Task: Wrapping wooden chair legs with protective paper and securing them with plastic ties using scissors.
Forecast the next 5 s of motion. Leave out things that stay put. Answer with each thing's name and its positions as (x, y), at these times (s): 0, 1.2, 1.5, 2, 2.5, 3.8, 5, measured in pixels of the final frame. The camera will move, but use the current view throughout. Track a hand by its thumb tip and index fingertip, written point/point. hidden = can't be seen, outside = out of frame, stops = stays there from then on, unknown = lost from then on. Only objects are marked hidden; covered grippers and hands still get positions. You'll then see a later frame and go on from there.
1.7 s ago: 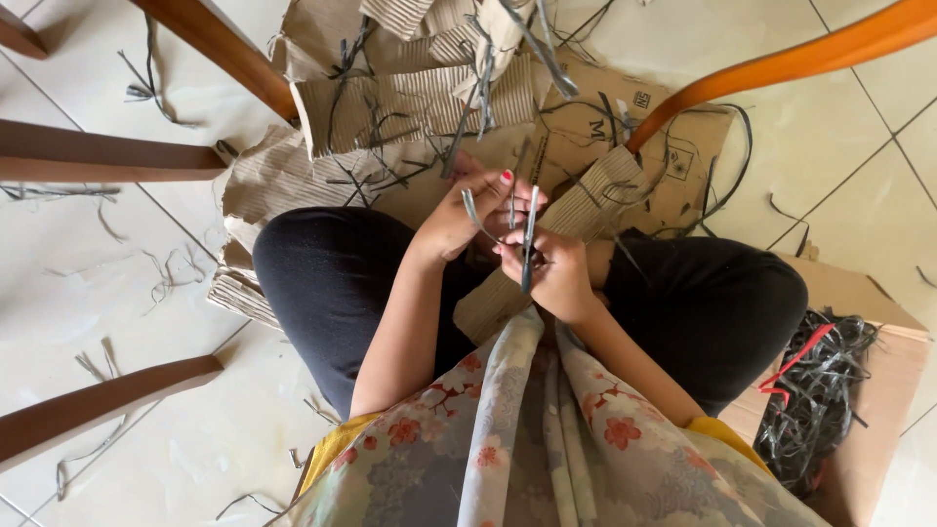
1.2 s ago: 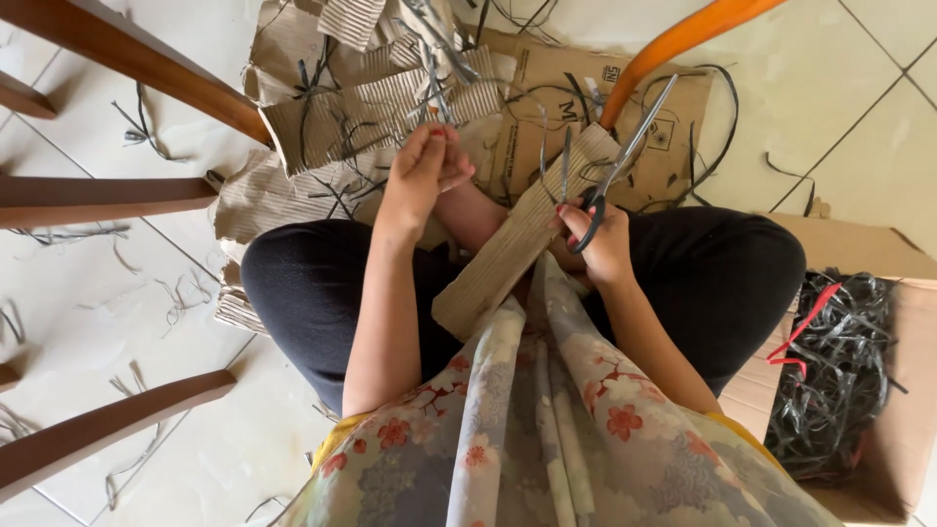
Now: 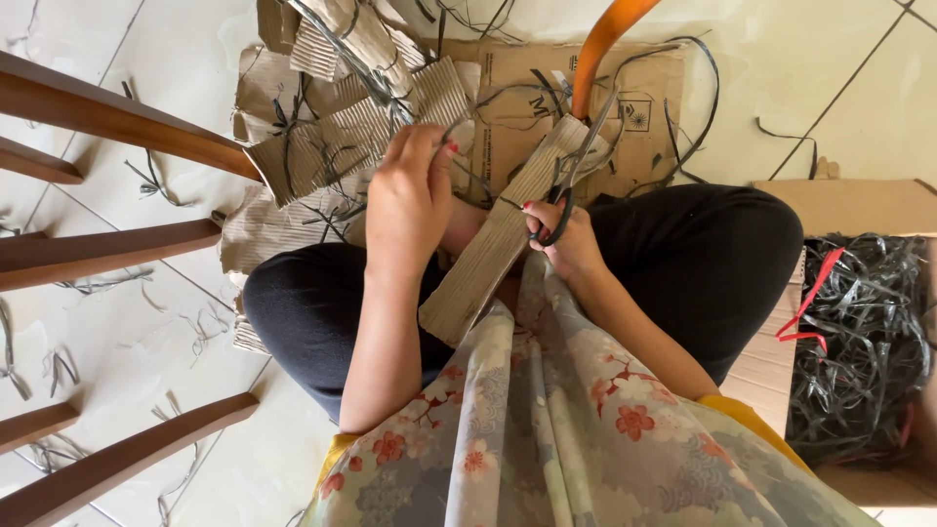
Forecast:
black-handled scissors: (570, 179) (575, 188) (578, 184) (556, 203) (537, 222) (541, 218) (417, 191)
long dark plastic tie: (359, 70) (402, 128) (406, 144) (428, 172) (453, 210) (485, 148) (425, 245)
left hand: (452, 145)/(444, 142) (358, 88)/(387, 97) (340, 92)/(370, 101) (378, 99)/(402, 115) (470, 127)/(486, 146) (499, 144)/(511, 136) (408, 255)/(426, 252)
right hand: (523, 202)/(540, 221) (541, 201)/(534, 209) (539, 205)/(542, 223) (522, 218)/(526, 214) (501, 267)/(513, 260) (599, 252)/(525, 278) (437, 246)/(448, 234)

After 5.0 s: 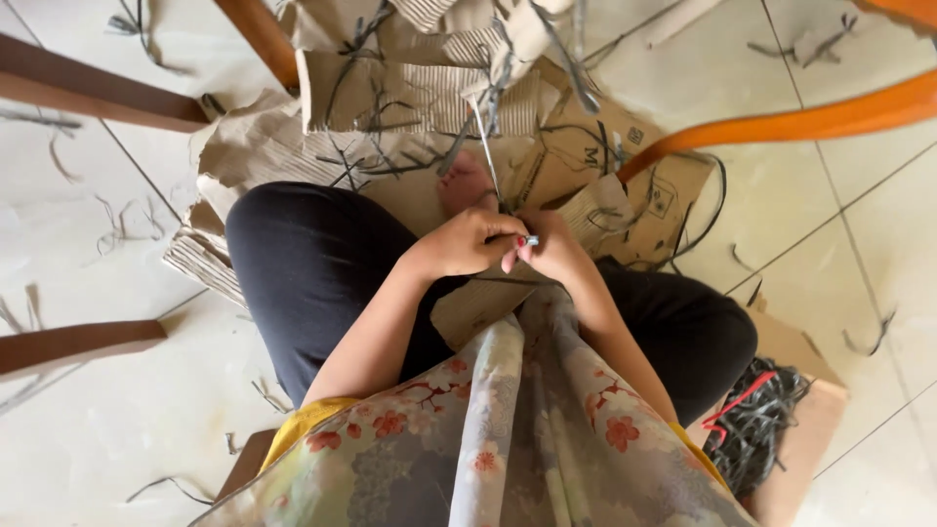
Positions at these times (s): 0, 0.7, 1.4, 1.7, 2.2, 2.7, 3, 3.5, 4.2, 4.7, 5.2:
black-handled scissors: (493, 179) (409, 135) stops
corrugated paper strip: (505, 290) (505, 290) (525, 253) (540, 258) (669, 218) (745, 154) (731, 148) (712, 160) (686, 197) (682, 203) (701, 212)
long dark plastic tie: (530, 240) (493, 159) (722, 231) (707, 300) hidden hidden hidden hidden hidden hidden (929, 239)
left hand: (514, 240)/(536, 248) (485, 152)/(504, 155) (495, 256)/(525, 266) (552, 247)/(568, 266) (726, 224)/(733, 209) (779, 169)/(777, 156) (756, 166)/(768, 152) (744, 176)/(775, 162) (734, 204)/(759, 195) (754, 193)/(757, 203) (751, 191)/(753, 192)
right hand: (510, 242)/(512, 235) (490, 191)/(486, 196) (719, 240)/(728, 235) (649, 260)/(669, 220) (681, 241)/(706, 223) (764, 180)/(820, 188) (741, 188)/(775, 170) (699, 171)/(750, 158) (676, 199)/(723, 184) (650, 223)/(735, 186) (822, 242)/(908, 243)

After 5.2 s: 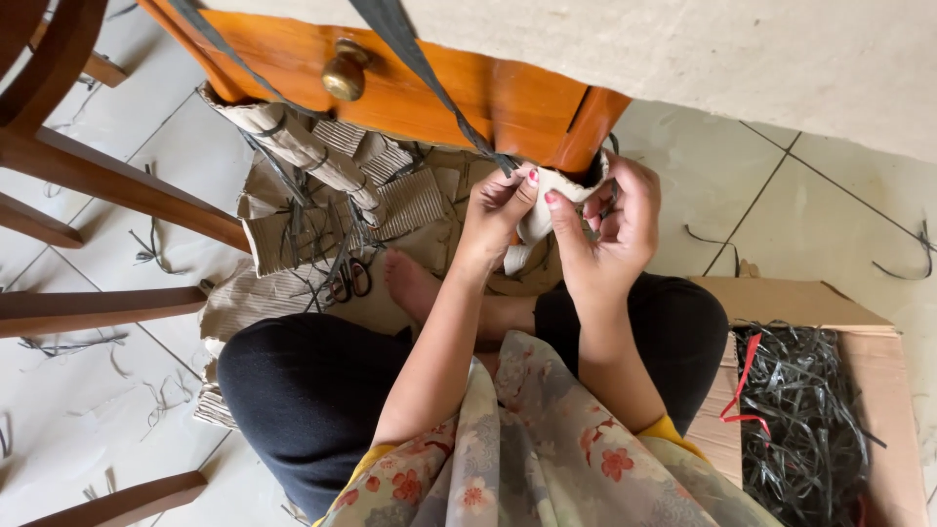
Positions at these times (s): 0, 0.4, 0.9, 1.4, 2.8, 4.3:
long dark plastic tie: (612, 146) (611, 171) (611, 183) (601, 176) (491, 208) (549, 249)
left hand: (535, 174)/(545, 173) (533, 176)/(541, 173) (539, 163)/(547, 165) (539, 161)/(550, 169) (532, 195)/(543, 197) (563, 223)/(573, 216)
right hand: (547, 191)/(602, 157) (539, 193)/(574, 173) (630, 201)/(621, 174) (605, 182)/(595, 168) (548, 172)/(582, 148) (526, 284)/(523, 267)

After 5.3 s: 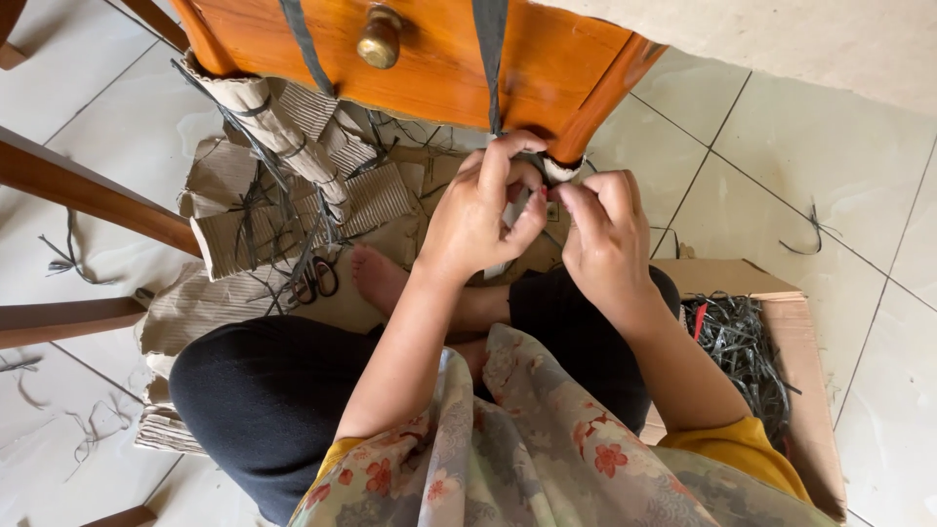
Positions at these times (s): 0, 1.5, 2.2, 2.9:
long dark plastic tie: (553, 184) (530, 183) (545, 175) (562, 176)
left hand: (542, 190)/(537, 147) (484, 162)/(497, 163) (479, 153)/(485, 152) (546, 171)/(544, 164)
right hand: (579, 188)/(554, 195) (534, 195)/(540, 206) (581, 184)/(588, 203) (572, 184)/(581, 198)

